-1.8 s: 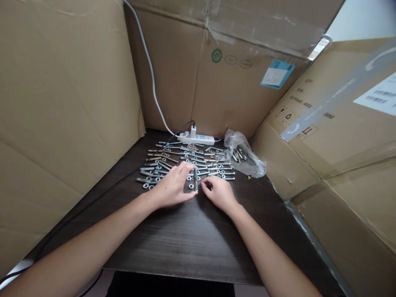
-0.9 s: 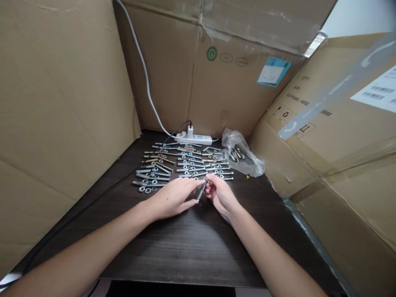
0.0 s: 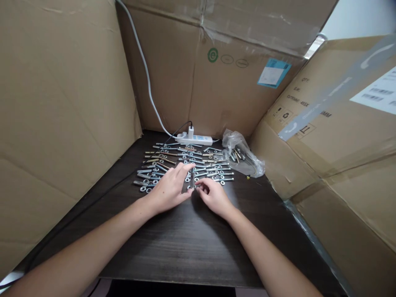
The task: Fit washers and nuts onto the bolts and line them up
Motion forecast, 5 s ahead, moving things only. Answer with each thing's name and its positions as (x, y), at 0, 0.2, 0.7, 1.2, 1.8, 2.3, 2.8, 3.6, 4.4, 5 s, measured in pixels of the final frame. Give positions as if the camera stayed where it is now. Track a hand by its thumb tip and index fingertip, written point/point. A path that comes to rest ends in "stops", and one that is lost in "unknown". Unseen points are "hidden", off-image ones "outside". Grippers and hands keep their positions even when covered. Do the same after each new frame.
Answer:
long silver bolt: (192, 178) (193, 181) (194, 182) (196, 184) (200, 189) (201, 189) (201, 190) (195, 183) (198, 189) (199, 193)
silver hex nut: (196, 187) (197, 188) (198, 185) (200, 180) (204, 176) (205, 176) (205, 177) (198, 181) (205, 175) (202, 180)
left hand: (190, 188)/(197, 168) (191, 191)/(198, 170) (191, 192)/(199, 172) (192, 195)/(199, 172) (197, 202)/(205, 176) (197, 201)/(205, 176) (197, 201)/(206, 177) (192, 195)/(198, 174) (194, 201)/(201, 178) (195, 206)/(204, 184)
right hand: (198, 188)/(195, 186) (196, 191)/(192, 188) (197, 190)/(196, 186) (201, 182)/(199, 184) (206, 175)/(204, 177) (206, 176)/(205, 176) (206, 176)/(205, 177) (200, 182)/(197, 182) (210, 172)/(204, 177) (206, 176)/(204, 183)

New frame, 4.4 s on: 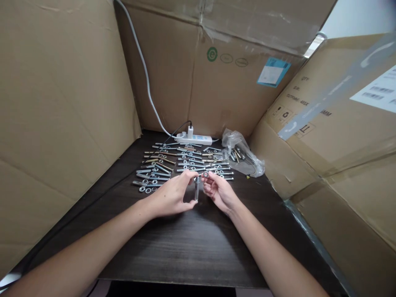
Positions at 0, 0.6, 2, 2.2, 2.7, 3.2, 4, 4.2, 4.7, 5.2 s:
silver hex nut: (205, 175) (202, 180) (204, 183) (203, 182) (203, 178) (201, 180) (198, 184) stops
left hand: (194, 201)/(200, 178) (194, 206)/(204, 184) (195, 207)/(207, 184) (195, 206)/(206, 182) (196, 204)/(204, 181) (196, 205)/(205, 177) (195, 208)/(202, 182) stops
right hand: (210, 172)/(204, 176) (205, 176)/(204, 183) (205, 176)/(198, 181) (204, 177)/(196, 179) (204, 178)/(196, 175) (203, 180)/(199, 176) (201, 183)/(195, 181) (200, 183)/(195, 182) (200, 184)/(196, 183) (199, 184)/(199, 185)

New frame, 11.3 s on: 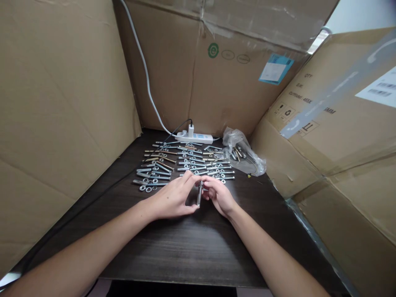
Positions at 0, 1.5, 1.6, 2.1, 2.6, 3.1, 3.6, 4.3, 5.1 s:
long silver bolt: (200, 194) (201, 184) (201, 184) (201, 181) (223, 160) (237, 155) hidden hidden hidden
left hand: (197, 206)/(206, 182) (199, 195)/(198, 191) (198, 194)/(197, 196) (196, 189)/(192, 192) (190, 178)/(190, 185) (183, 173)/(183, 179) (177, 169)/(178, 174) (189, 179)/(192, 184) (211, 179)/(209, 179)
right hand: (204, 183)/(199, 183) (206, 178)/(201, 174) (205, 179)/(200, 174) (201, 179)/(199, 178) (228, 160)/(229, 162) (240, 155)/(239, 155) (224, 163)/(220, 164) (238, 178)/(237, 180) (234, 179)/(230, 176)

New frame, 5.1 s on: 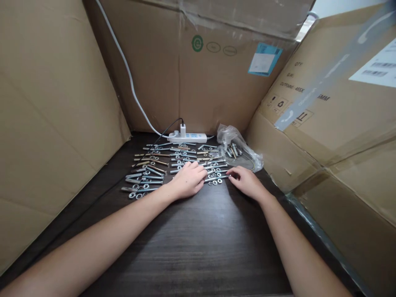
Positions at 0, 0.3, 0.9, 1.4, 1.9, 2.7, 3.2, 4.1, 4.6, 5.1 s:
long silver bolt: (217, 177) (216, 179) (212, 175) (210, 176) (204, 173) (207, 178) (206, 179) stops
flat silver washer: (220, 181) (220, 181) hidden hidden (220, 182) (219, 174) (209, 176) hidden hidden hidden
left hand: (206, 180)/(204, 180) (206, 179)/(203, 179) (209, 176)/(209, 174) (209, 175)/(204, 177) (207, 174)/(203, 176) (210, 181)/(208, 179) (213, 182)/(206, 181) (212, 182)/(206, 184) (213, 184)/(207, 185) (212, 186)/(208, 183)
right hand: (231, 177)/(226, 175) (228, 177)/(225, 177) (218, 177)/(216, 176) (217, 179)/(213, 175) (222, 186)/(219, 181) (221, 179)/(219, 174) (225, 184)/(224, 182) (215, 180)/(216, 183) stops

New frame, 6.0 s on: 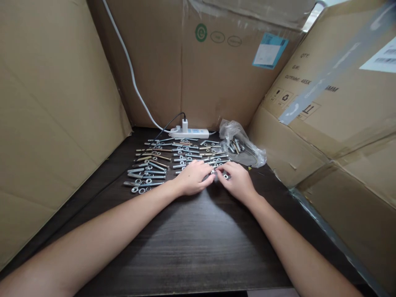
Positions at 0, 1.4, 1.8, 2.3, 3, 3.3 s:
silver hex nut: (226, 177) (225, 177) (215, 172) stops
right hand: (219, 172)/(217, 174) (228, 179)/(226, 177) (219, 176)/(217, 170) (217, 176)/(215, 171) (217, 175)/(214, 172) (216, 175)/(219, 177)

